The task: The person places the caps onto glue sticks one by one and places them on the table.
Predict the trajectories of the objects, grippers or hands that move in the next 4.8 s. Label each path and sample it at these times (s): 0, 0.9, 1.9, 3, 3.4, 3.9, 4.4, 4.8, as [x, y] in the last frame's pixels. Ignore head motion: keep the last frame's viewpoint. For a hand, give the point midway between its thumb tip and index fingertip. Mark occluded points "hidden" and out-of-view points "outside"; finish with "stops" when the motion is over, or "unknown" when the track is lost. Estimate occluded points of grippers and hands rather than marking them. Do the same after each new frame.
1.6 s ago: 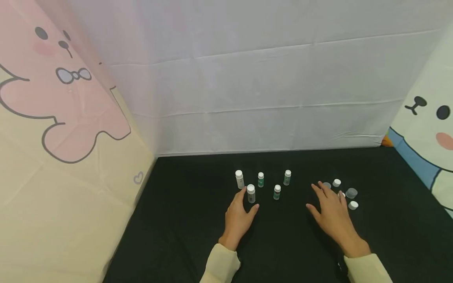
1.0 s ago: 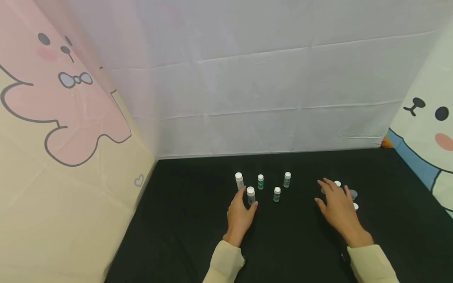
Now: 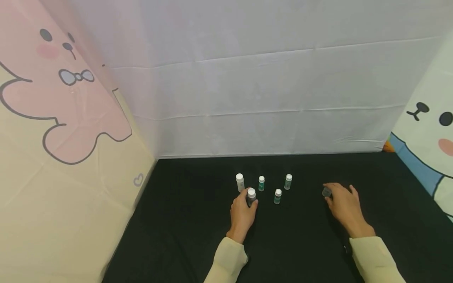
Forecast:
white glue stick: [251, 197] [252, 199] [257, 204] [262, 206] [262, 207] [263, 207] [264, 208] [265, 210]
translucent plastic cap: [326, 192] [324, 194] [310, 200] [283, 203] [276, 206] [274, 208] stops
left hand: [253, 195] [255, 198] [257, 202] [260, 204] [260, 205] [262, 205] [264, 206] [265, 208]
right hand: [325, 192] [322, 194] [310, 199] [282, 205] [275, 207] [273, 209] stops

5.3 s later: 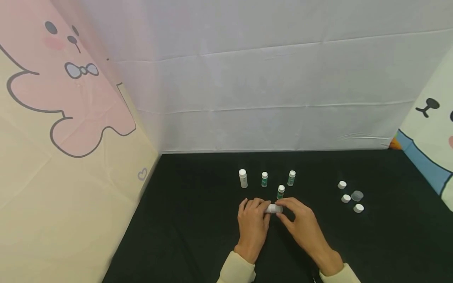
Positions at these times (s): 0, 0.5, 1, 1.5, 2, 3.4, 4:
white glue stick: [269, 208] [271, 211] [271, 213] [271, 215] [271, 214] [241, 206] [229, 203]
translucent plastic cap: [277, 209] [279, 211] [278, 214] [277, 215] [279, 214] [247, 205] [234, 202]
left hand: [270, 207] [271, 210] [270, 212] [270, 214] [270, 213] [240, 206] [228, 203]
right hand: [277, 209] [276, 212] [275, 214] [274, 216] [275, 215] [298, 210] [312, 207]

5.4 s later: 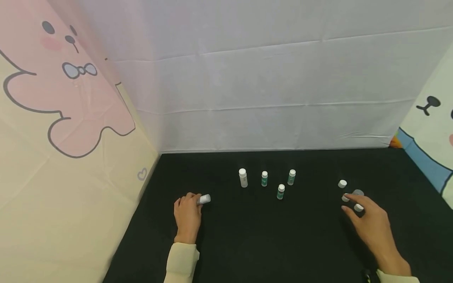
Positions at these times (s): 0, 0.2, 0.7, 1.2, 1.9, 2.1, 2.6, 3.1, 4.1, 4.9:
white glue stick: [201, 200] [200, 200] [195, 199] [191, 198] [188, 199] [187, 198] [186, 199] [187, 199] [188, 199] [182, 199]
translucent plastic cap: [206, 199] [205, 198] [201, 197] [196, 197] stops
left hand: [200, 201] [199, 201] [194, 200] [190, 199] [186, 200] [186, 199] [185, 201] [185, 200] [186, 199] [197, 192]
right hand: [344, 203] [348, 200] [359, 197] [363, 194] [364, 191] [364, 191] [362, 191] [358, 192] [358, 191] [358, 188]

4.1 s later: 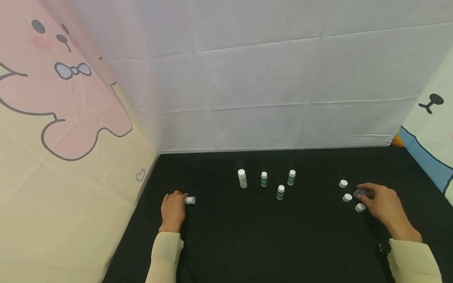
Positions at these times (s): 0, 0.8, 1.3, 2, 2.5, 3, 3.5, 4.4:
translucent plastic cap: [360, 193] [360, 189] [353, 189] [341, 188] [329, 192] [320, 196] [317, 198] [317, 201]
left hand: [184, 201] [196, 193] [208, 187] [223, 185] [232, 183] [235, 181] [238, 177] [243, 177]
right hand: [359, 192] [359, 188] [353, 188] [340, 187] [328, 191] [319, 195] [316, 197] [316, 200]

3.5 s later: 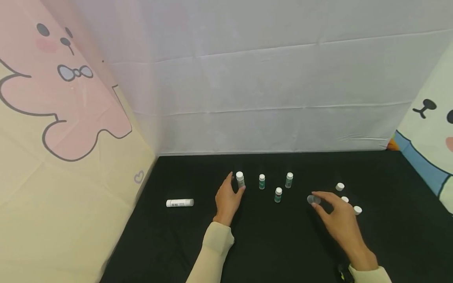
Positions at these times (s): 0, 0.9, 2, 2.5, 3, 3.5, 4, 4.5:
white glue stick: [241, 180] [240, 179] [242, 186] [248, 192] [256, 200] [262, 206] stops
translucent plastic cap: [314, 200] [313, 202] [309, 205] [303, 206] [295, 206] [287, 207] [283, 207] [279, 209]
left hand: [237, 179] [241, 179] [245, 186] [251, 192] [258, 200] [263, 205] stops
right hand: [313, 199] [313, 201] [308, 205] [301, 206] [294, 207] [286, 207] [282, 207] [278, 209]

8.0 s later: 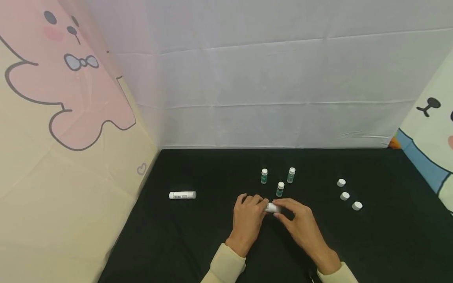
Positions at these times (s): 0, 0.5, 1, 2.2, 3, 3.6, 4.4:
white glue stick: [269, 208] [262, 205] [256, 205] [230, 203] [208, 207] [196, 209] [185, 209]
translucent plastic cap: [277, 208] [270, 206] [264, 205] [237, 203] [215, 206] [203, 208] [192, 207]
left hand: [266, 205] [261, 204] [255, 203] [229, 203] [206, 207] [195, 210] [183, 210]
right hand: [274, 209] [280, 205] [288, 205] [316, 204] [330, 205] [342, 205] [353, 204]

